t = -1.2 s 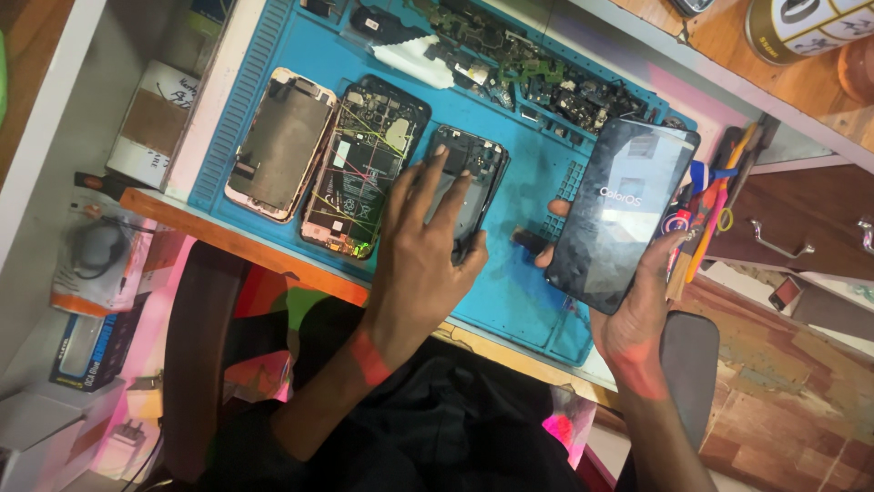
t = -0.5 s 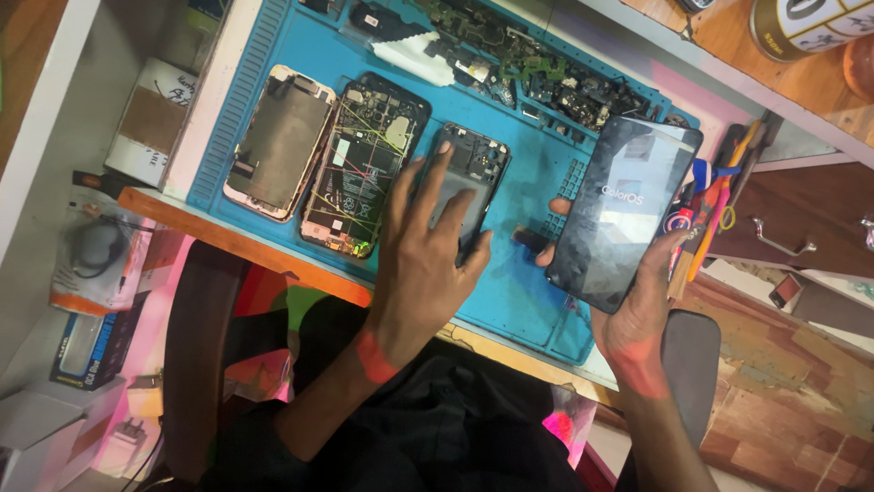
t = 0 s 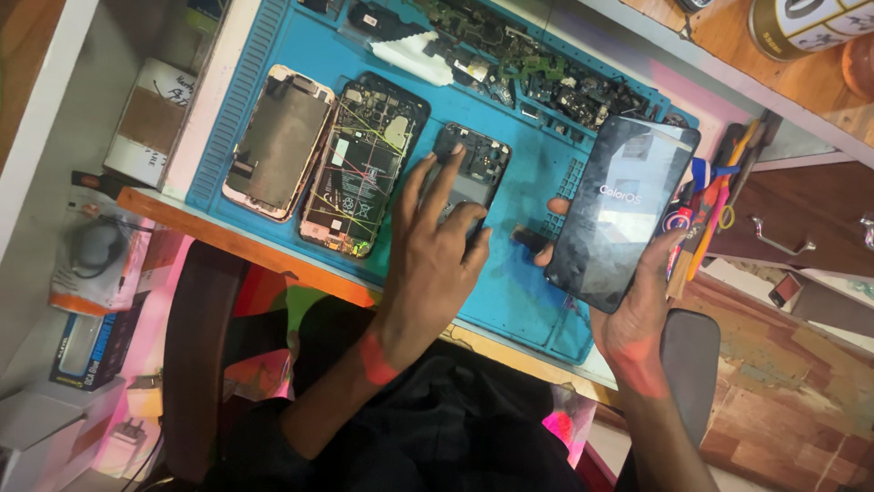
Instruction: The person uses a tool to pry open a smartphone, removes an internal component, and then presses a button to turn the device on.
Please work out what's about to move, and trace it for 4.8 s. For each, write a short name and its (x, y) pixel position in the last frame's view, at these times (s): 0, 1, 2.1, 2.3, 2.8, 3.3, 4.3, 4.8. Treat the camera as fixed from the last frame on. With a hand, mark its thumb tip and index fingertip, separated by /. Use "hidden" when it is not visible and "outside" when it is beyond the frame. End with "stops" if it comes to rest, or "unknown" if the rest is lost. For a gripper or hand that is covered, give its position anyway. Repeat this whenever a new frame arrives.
black smartphone with ColorOS logo on screen: (623, 212) (620, 210) (616, 208) (615, 213) (592, 214) (590, 215) (583, 219) (578, 221)
left hand: (486, 236)/(477, 217) (495, 235)/(486, 198) (468, 261)/(455, 196) (480, 264)/(472, 202) (556, 257)/(548, 163) (545, 287)/(549, 168) (528, 285)/(534, 212) (520, 274)/(530, 207)
right hand: (691, 231)/(601, 184) (683, 232)/(600, 183) (679, 228)/(596, 184) (677, 231)/(593, 186) (618, 234)/(585, 206) (583, 253)/(577, 214) (661, 214)/(624, 186) (624, 225)/(613, 195)

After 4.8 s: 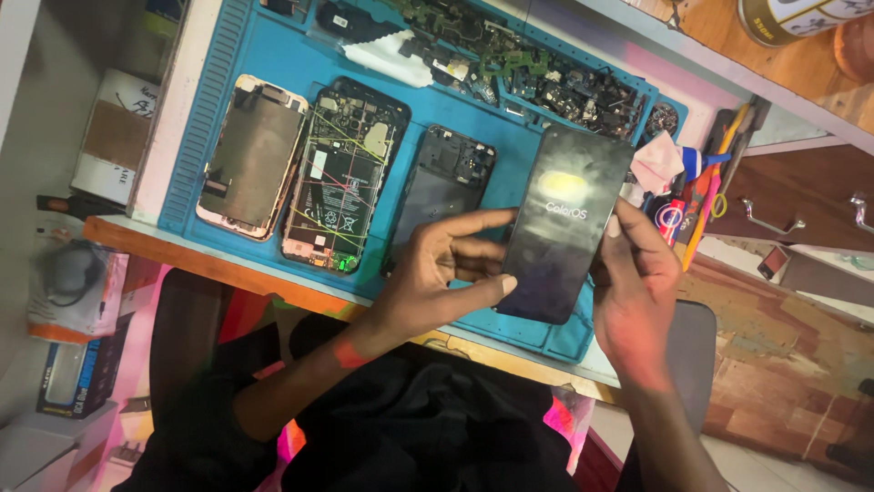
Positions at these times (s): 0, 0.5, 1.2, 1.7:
black smartphone with ColorOS logo on screen: (564, 225) (499, 223) (485, 211) (487, 209)
left hand: (507, 287)/(513, 213) (500, 255)/(488, 181) (480, 234)/(490, 166) (479, 231)/(486, 166)
right hand: (612, 227)/(599, 194) (640, 226)/(623, 211) (536, 261)/(540, 225) (555, 263)/(544, 230)

